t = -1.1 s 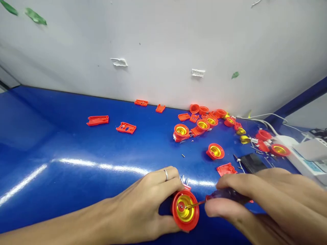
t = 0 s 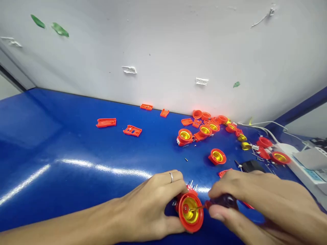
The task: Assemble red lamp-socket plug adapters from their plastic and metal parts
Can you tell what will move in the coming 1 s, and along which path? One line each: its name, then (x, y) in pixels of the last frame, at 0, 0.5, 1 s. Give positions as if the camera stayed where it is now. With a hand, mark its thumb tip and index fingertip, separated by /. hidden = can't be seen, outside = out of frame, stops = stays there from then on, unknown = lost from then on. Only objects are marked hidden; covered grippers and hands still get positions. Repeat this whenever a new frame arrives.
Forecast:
screwdriver with dark red handle: (216, 203) (221, 173) (221, 174)
right hand: (223, 203)/(223, 204) (225, 178)/(219, 170) (224, 179)/(219, 170)

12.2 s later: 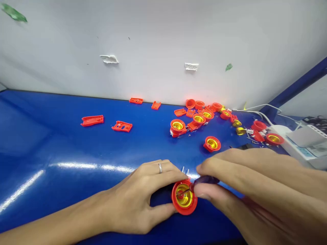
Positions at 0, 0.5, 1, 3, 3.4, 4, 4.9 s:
screwdriver with dark red handle: (198, 184) (202, 186) (200, 176) hidden hidden (208, 181) (214, 195)
left hand: (178, 201)/(190, 194) (177, 202)/(192, 188) (177, 201)/(192, 188) (176, 198)/(188, 195) (180, 198)/(186, 201) (187, 187)/(192, 197) (190, 225)/(182, 190)
right hand: (211, 181)/(213, 180) (213, 185)/(213, 199) (201, 165)/(199, 176) unknown

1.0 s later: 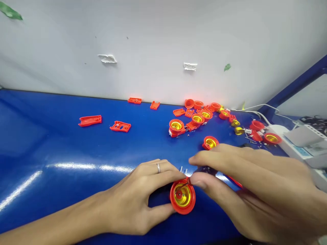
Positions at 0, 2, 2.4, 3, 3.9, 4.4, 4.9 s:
red lamp-socket adapter with brass insert: (182, 195) (179, 192) (181, 198) (187, 200) (188, 199) (186, 197) (193, 187)
screwdriver with dark red handle: (198, 176) hidden hidden (206, 180) (211, 195) (210, 194) (207, 193)
left hand: (175, 201)/(190, 188) (174, 198)/(186, 195) (179, 198)/(184, 201) (185, 187)/(191, 197) (188, 225)/(180, 191) (187, 216)/(177, 192) (189, 197)/(193, 204)

